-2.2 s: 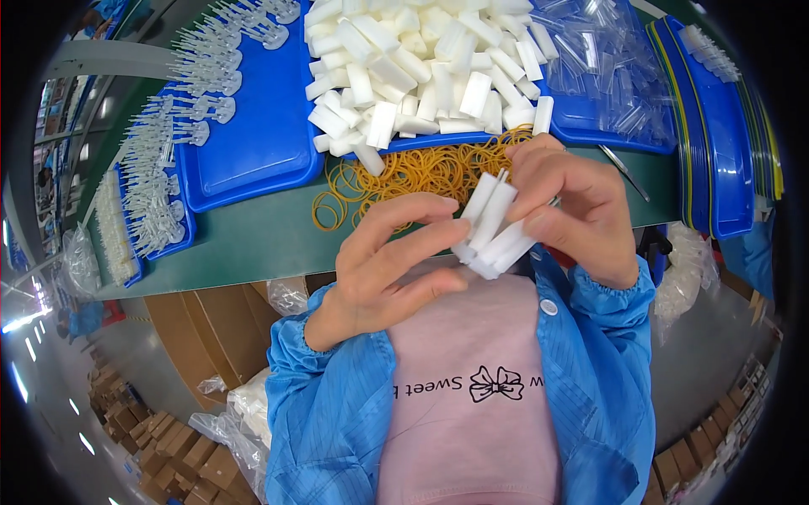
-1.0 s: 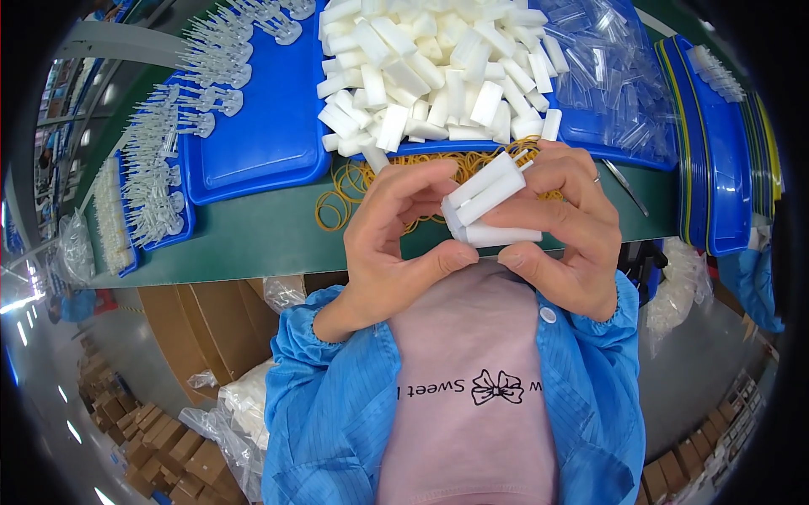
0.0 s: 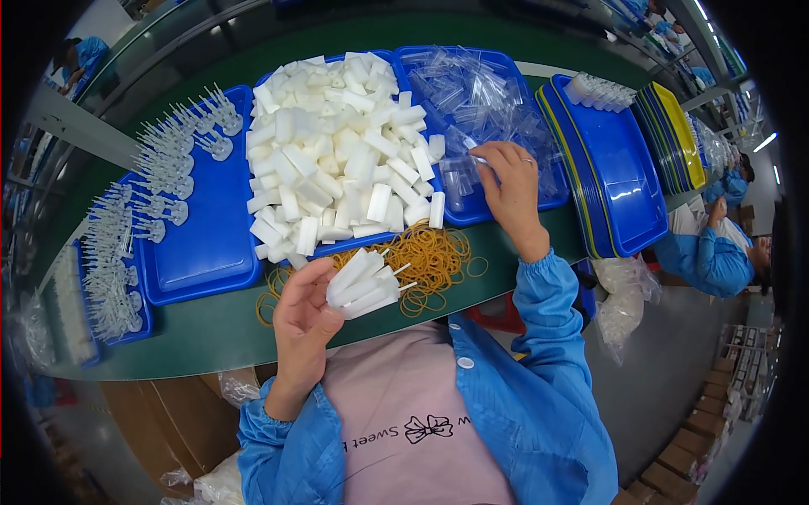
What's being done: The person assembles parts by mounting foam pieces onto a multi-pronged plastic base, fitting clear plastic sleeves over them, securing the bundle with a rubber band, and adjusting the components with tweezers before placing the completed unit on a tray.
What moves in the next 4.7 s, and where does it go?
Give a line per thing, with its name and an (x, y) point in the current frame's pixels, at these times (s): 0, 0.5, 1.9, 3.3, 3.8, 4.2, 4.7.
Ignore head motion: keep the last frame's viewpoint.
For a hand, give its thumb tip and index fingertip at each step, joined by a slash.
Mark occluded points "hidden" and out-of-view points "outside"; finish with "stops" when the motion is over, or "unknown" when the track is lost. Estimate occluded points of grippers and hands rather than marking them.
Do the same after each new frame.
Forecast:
clear plastic sleeve: hidden hidden (434, 277) (419, 266) (386, 300) (383, 293) (393, 291)
left hand: (343, 314)/(324, 257) (329, 308)/(312, 253) (357, 320)/(354, 278) (345, 315)/(332, 261) (361, 324)/(343, 278) (347, 310)/(337, 269) (357, 308)/(332, 245)
right hand: (483, 166)/(476, 148) (471, 168)/(473, 148) (445, 276)/(442, 253) (431, 262)/(433, 242) (409, 298)/(417, 285) (464, 191)/(465, 161) (476, 211)/(474, 168)

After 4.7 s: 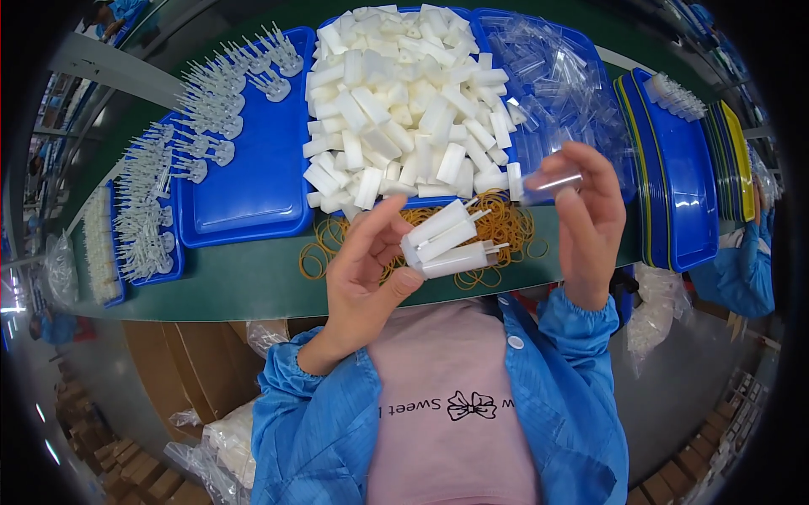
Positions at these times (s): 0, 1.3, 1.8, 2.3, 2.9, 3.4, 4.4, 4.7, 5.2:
pronged plastic base with white foam pieces: (442, 242) (457, 264) (459, 258) (464, 271) (447, 275) (445, 261) (454, 267) (451, 255) (441, 249)
clear plastic sleeve: (460, 260) (473, 282) (476, 278) (479, 286) (465, 294) (460, 280) hidden hidden hidden
clear plastic sleeve: (552, 184) (518, 237) (523, 240) (518, 237) (511, 252) (497, 252) (464, 278) (458, 267) (449, 263)
left hand: (420, 274)/(399, 201) (439, 301)/(445, 253) (436, 295)/(446, 248) (428, 319)/(433, 257) (412, 304)/(407, 253) (426, 297)/(409, 244) (431, 299)/(417, 253) (436, 289)/(421, 231) (427, 284)/(411, 216)
right hand: (556, 191)/(560, 145) (525, 251)/(542, 195) (531, 258)/(546, 208) (542, 230)/(532, 203) (530, 261)/(528, 224) (515, 252)/(520, 231) (488, 279)/(499, 259) (484, 270)/(493, 254) (544, 152)/(545, 121)

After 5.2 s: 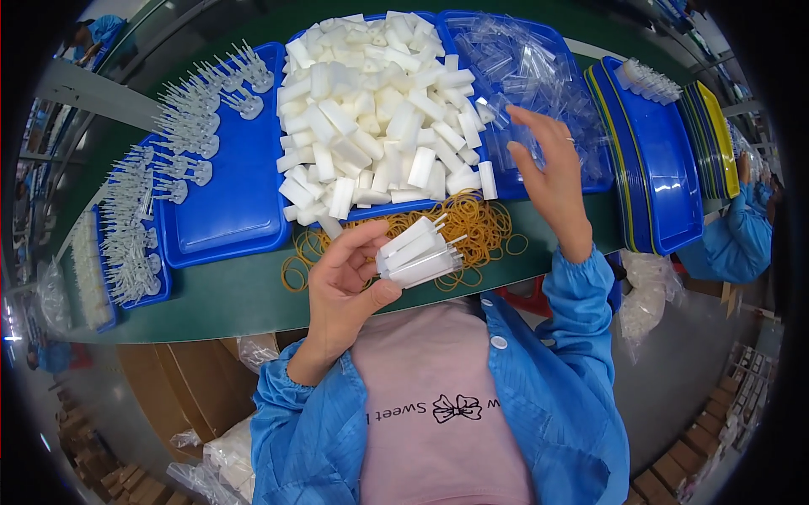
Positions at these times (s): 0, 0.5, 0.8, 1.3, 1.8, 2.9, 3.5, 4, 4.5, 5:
pronged plastic base with white foam pieces: (416, 254) (414, 254) (421, 248) (421, 253) (422, 258) (418, 238) (423, 241) (430, 247) (408, 234) (411, 234)
clear plastic sleeve: hidden hidden (517, 200) (495, 210) (485, 228) (473, 218) (475, 239) (441, 257) (419, 240) (421, 239)
left hand: (404, 289)/(383, 223) (400, 288)/(380, 222) (412, 285)/(390, 215) (423, 300)/(393, 233) (425, 303)/(401, 235) (411, 282)/(393, 233) (410, 287)/(385, 232) (420, 296)/(393, 245) (389, 266)/(365, 203) (390, 263)/(372, 206)
right hand: (514, 148)/(513, 116) (513, 114)/(503, 91) (530, 202)/(532, 163) (504, 222)/(518, 173) (494, 244)/(500, 197) (496, 206)/(493, 185) (485, 239)/(495, 218) (468, 253)/(477, 238) (517, 160)/(512, 120) (526, 157)/(531, 113)

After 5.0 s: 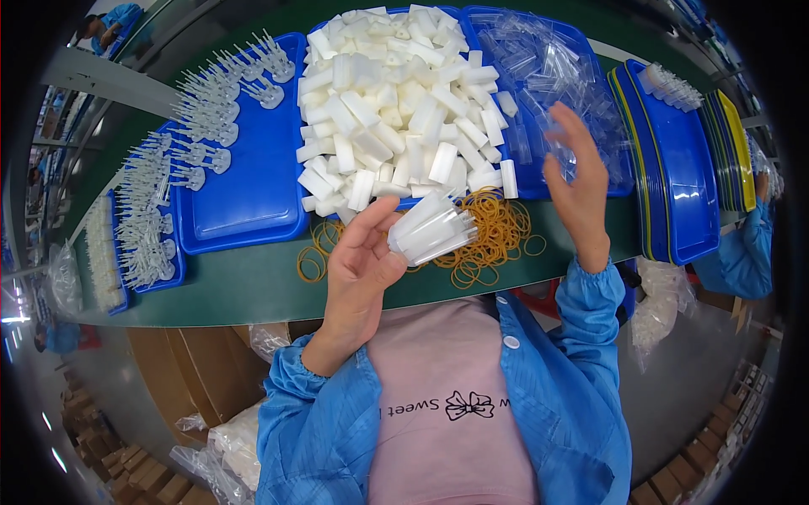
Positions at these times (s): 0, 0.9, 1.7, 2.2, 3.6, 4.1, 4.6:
pronged plastic base with white foam pieces: (430, 229) (452, 256) (464, 267) (466, 265) (443, 246) (451, 259) (447, 255)
clear plastic sleeve: (560, 154) (547, 222) (512, 251) (505, 245) (490, 227) stops
left hand: (408, 257)/(391, 198) (433, 294)/(420, 236) (447, 304)/(460, 255) (444, 300)/(463, 245) (425, 281)/(451, 251) (422, 286)/(443, 245) (423, 282)/(426, 232)
right hand: (548, 157)/(555, 113) (560, 235)/(579, 186) (539, 253)/(538, 236) (532, 245)/(529, 226) (498, 238)/(504, 192) (495, 241)/(498, 194) (494, 244)/(499, 197)

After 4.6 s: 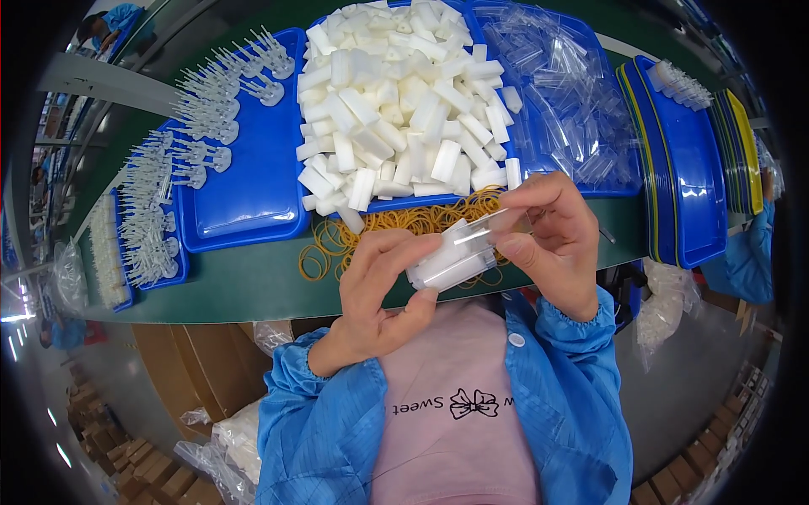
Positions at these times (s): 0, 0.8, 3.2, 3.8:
pronged plastic base with white foam pieces: (449, 258) (441, 225) (443, 233) (457, 247)
clear plastic sleeve: (487, 231) (490, 215) (454, 246) (469, 263)
clear plastic sleeve: hidden hidden (575, 151) (532, 202)
left hand: (425, 285)/(427, 234) (421, 257)/(403, 207) (417, 265)/(404, 220) (437, 287)/(419, 236)
right hand: (497, 248)/(504, 199) (516, 215)/(505, 183) (585, 150)/(589, 120) (561, 218)/(571, 173)

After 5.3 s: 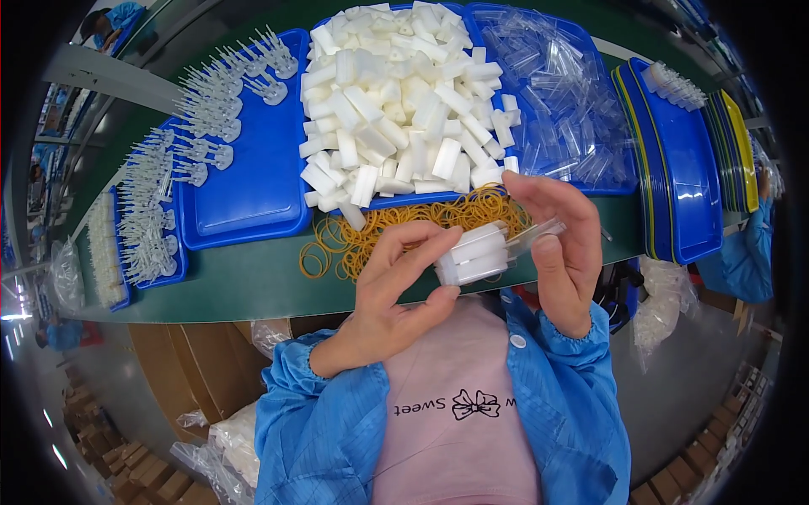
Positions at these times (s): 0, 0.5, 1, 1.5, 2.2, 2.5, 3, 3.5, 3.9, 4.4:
pronged plastic base with white foam pieces: (471, 255) (473, 257) (477, 266) (475, 271) (481, 277) (478, 274) (404, 255) (386, 246) (442, 270) (389, 231)
clear plastic sleeve: (533, 237) (529, 244) (538, 269) (538, 263) hidden hidden hidden hidden hidden hidden
left hand: (448, 293)/(455, 234) (450, 296)/(462, 240) (448, 302)/(477, 249) (447, 311)/(473, 257) (480, 272)/(498, 242) (473, 273)/(495, 253) (402, 239)/(449, 203) (433, 262)/(416, 206) (454, 272)/(446, 241) (427, 267)/(423, 211)
right hand: (542, 234)/(545, 183) (521, 252)/(527, 217) (540, 299)/(568, 238) (527, 288)/(542, 235) (483, 335)/(494, 211) (481, 316)/(487, 213) (495, 219)/(503, 184) (478, 200)/(484, 199) (485, 241)/(465, 204) (477, 281)/(472, 259)

